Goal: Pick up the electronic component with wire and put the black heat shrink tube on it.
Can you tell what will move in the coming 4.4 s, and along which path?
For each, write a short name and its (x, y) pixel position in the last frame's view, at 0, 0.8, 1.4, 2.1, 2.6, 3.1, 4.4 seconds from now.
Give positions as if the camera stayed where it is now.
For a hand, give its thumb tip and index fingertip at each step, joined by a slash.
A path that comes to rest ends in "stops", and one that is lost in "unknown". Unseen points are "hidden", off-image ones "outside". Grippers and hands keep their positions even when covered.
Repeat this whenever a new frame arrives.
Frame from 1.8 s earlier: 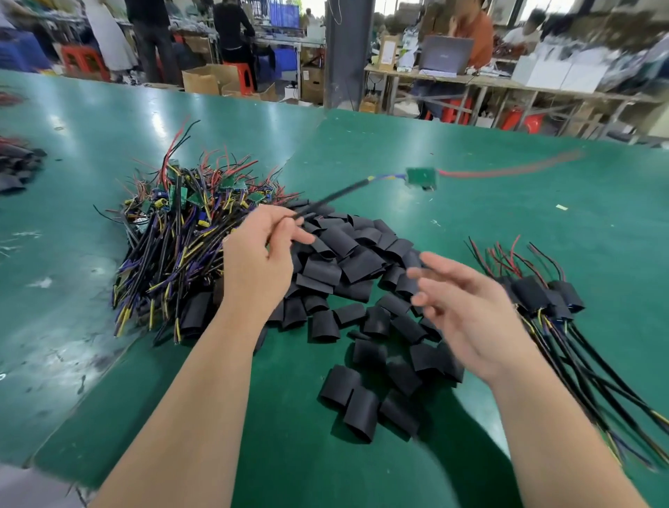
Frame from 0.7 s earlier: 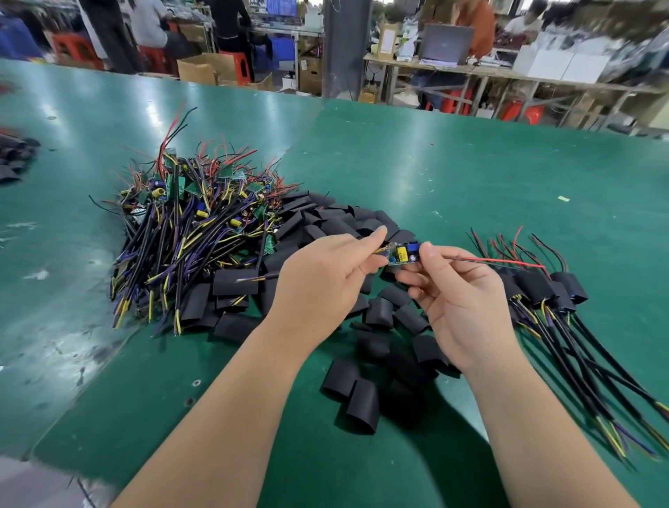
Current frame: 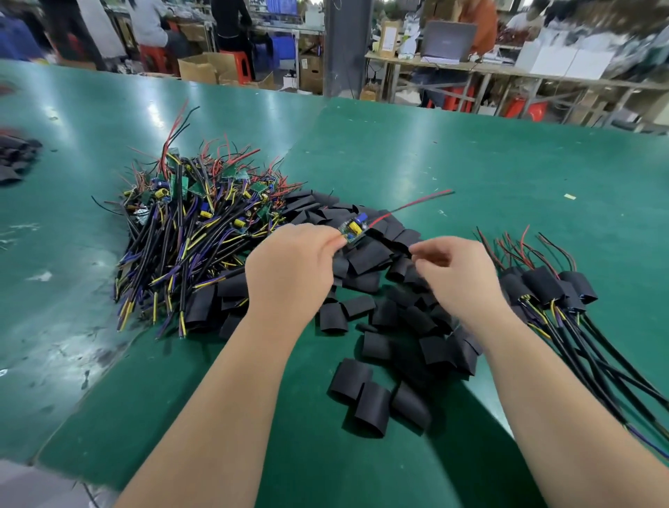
circuit board with wires: (354, 227) (370, 233) (393, 246) (415, 261) (421, 269) (420, 270) (509, 285)
black heat shrink tube: hidden (484, 250) (543, 234) (463, 254) (458, 261) (444, 269) (508, 283)
left hand: (335, 234)/(338, 240) (344, 239)/(349, 242) (362, 248)/(363, 251) (384, 263)/(384, 265) (385, 268)/(389, 271) (379, 265)/(379, 271) (315, 230)/(312, 261)
right hand: (419, 262)/(406, 254) (457, 243)/(462, 236) (578, 231)/(542, 228) (461, 247)/(448, 238) (459, 246)/(460, 262) (438, 264)/(426, 254) (496, 301)/(510, 274)

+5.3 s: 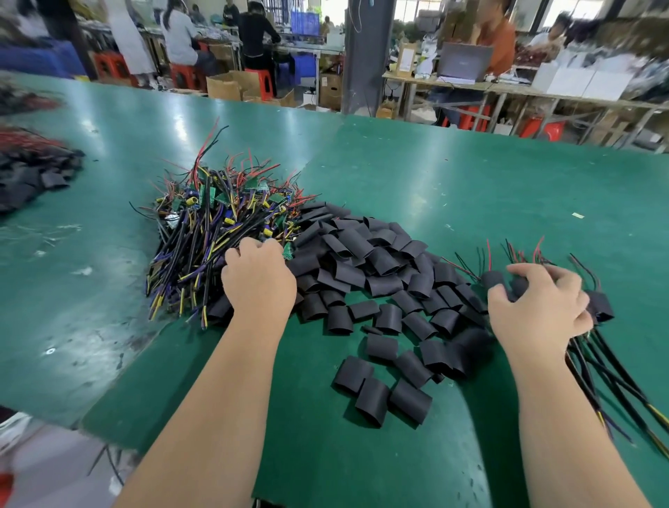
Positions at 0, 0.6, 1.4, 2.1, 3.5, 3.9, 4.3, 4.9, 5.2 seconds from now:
circuit board with wires: hidden (314, 208) (397, 268) (351, 237) (359, 243) (357, 242) (356, 240) (396, 259) (406, 263)
black heat shrink tube: hidden hidden hidden hidden (504, 249) (499, 254) (490, 244) (434, 256) (424, 260)
left hand: (273, 260)/(274, 252) (292, 219)/(295, 204) (376, 266)/(380, 257) (326, 235)/(329, 235) (334, 237)/(337, 236) (331, 236)/(335, 234) (331, 236)/(334, 234) (371, 255)/(374, 254) (378, 261)/(381, 258)
right hand: (503, 289)/(511, 270) (472, 282)/(467, 263) (413, 272)/(414, 261) (370, 327)/(363, 310) (516, 247)/(499, 246) (510, 251)/(496, 251) (506, 244)/(484, 242) (424, 257)/(435, 259) (419, 256)/(423, 259)

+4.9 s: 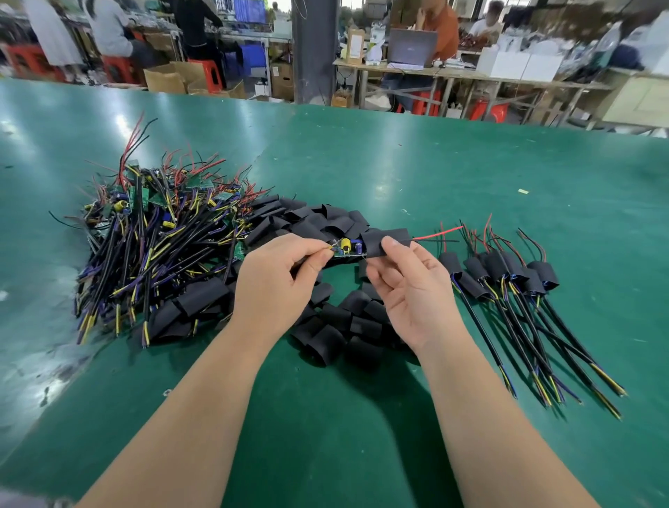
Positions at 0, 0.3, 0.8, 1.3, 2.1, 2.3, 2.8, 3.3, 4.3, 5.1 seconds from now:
circuit board with wires: (349, 248) (359, 251) (361, 254) (362, 253) (361, 255) (361, 255) (366, 260) (363, 259) hidden (466, 269)
black heat shrink tube: (386, 242) (377, 247) (377, 250) (368, 252) (365, 254) (364, 254) (369, 260) (364, 259) hidden (466, 268)
left hand: (323, 246)/(326, 246) (331, 252)/(334, 249) (333, 256)/(336, 253) (329, 255)/(335, 253) (337, 262)/(339, 262) (337, 266)/(338, 265) (340, 269)/(340, 268) (342, 272)/(339, 273) (202, 256)/(198, 235) (197, 257)/(184, 213)
right hand: (377, 243)/(387, 245) (372, 243)/(376, 246) (370, 250)/(379, 249) (367, 261)/(368, 237) (353, 260)/(361, 237) (343, 267)/(359, 225) (355, 274)/(366, 250) (351, 273)/(359, 239) (439, 264)/(439, 248) (249, 232)/(243, 232)

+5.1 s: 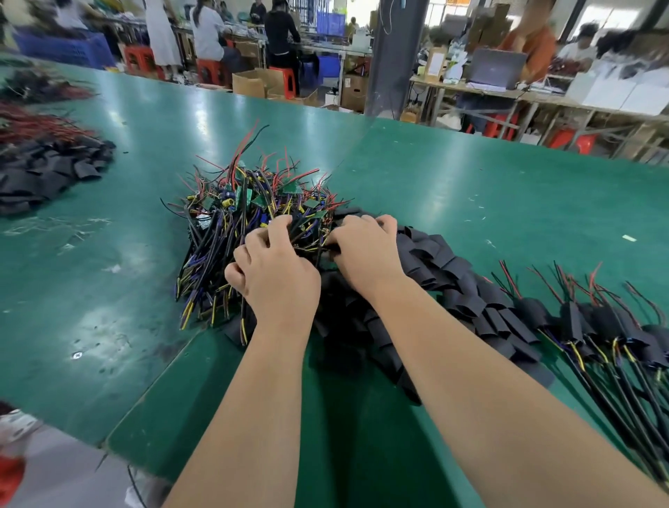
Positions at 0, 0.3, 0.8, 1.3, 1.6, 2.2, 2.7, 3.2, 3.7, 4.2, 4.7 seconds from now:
circuit board with wires: hidden hidden (249, 211) (447, 256) (479, 312) (484, 317) (480, 317) (434, 276) (447, 285) (453, 291) (457, 299)
black heat shrink tube: hidden hidden (455, 327) (504, 312) (510, 314) (522, 309) (525, 313) (524, 320) (573, 301) (593, 296) (602, 301)
left hand: (286, 262)/(282, 219) (272, 237)/(253, 208) (246, 206)/(237, 200) (433, 261)/(441, 247) (457, 325)/(454, 255) (451, 314)/(462, 310) (448, 321)/(448, 313) (395, 282)/(397, 280) (403, 283)/(406, 284) (408, 288)/(409, 290) (411, 295)/(412, 295)
right hand: (335, 244)/(328, 243) (359, 255)/(357, 247) (426, 326)/(422, 305) (478, 304)/(478, 278) (482, 297)/(493, 282) (494, 291)/(505, 277) (496, 289)/(511, 272) (515, 291)/(511, 277) (587, 292)/(576, 290) (608, 293)/(579, 288) (623, 295)/(584, 296)

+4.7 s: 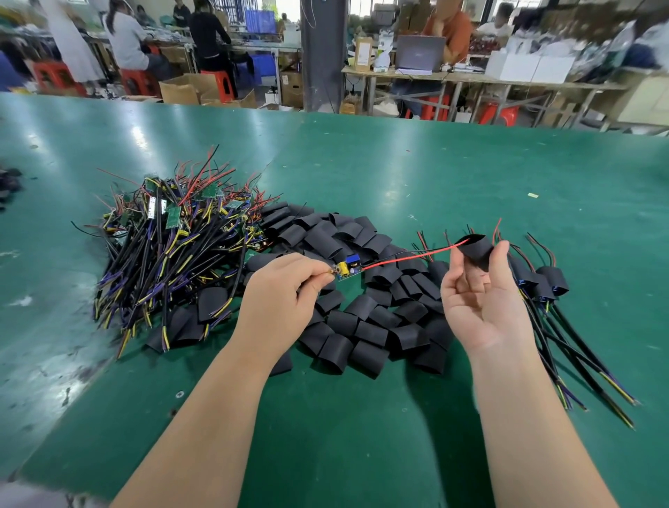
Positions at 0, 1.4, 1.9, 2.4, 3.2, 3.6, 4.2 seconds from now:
circuit board with wires: (348, 267) (363, 277) (365, 267) (521, 247) (484, 289) stops
black heat shrink tube: (476, 249) (369, 275) (371, 264) (520, 245) (483, 288) stops
circuit board with wires: hidden hidden hidden hidden (286, 231) (358, 263) (361, 273)
left hand: (324, 274)/(327, 273) (334, 283)/(335, 281) (344, 274)/(328, 268) (220, 272)/(219, 245) (265, 240)/(270, 228) (331, 274)/(338, 256) (343, 277)/(347, 269)
right hand: (497, 241)/(471, 248) (373, 272)/(388, 262) (369, 266)/(380, 248) (522, 246)/(528, 227) (388, 301)/(381, 269) (381, 263)/(380, 258) (367, 273)/(371, 264)

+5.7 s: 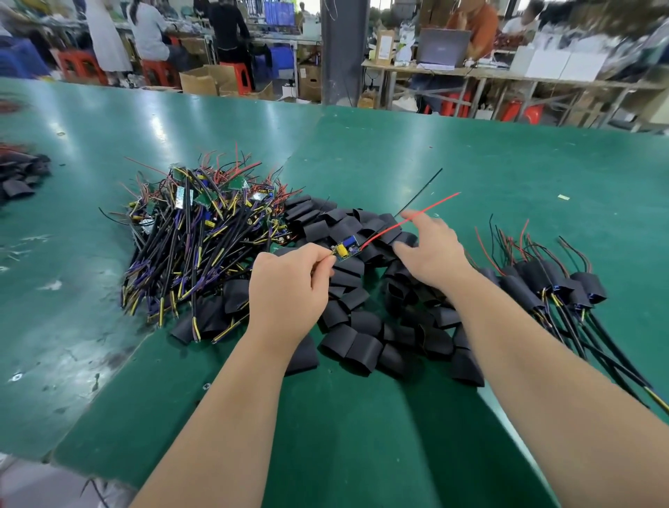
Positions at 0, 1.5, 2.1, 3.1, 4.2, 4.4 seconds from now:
circuit board with wires: (346, 247) (347, 253) (357, 269) (381, 267) (524, 224) (527, 240)
black heat shrink tube: hidden (435, 264) (501, 236) (419, 260) (526, 222) (527, 237)
left hand: (329, 255)/(332, 263) (323, 255)/(332, 263) (333, 266)/(343, 273) (359, 270)/(364, 280) (325, 233)/(330, 244) (283, 245)/(288, 233)
right hand: (395, 242)/(400, 212) (418, 270)/(425, 241) (528, 230)/(501, 209) (416, 266)/(418, 254) (526, 222)/(524, 229) (537, 243)/(552, 227)

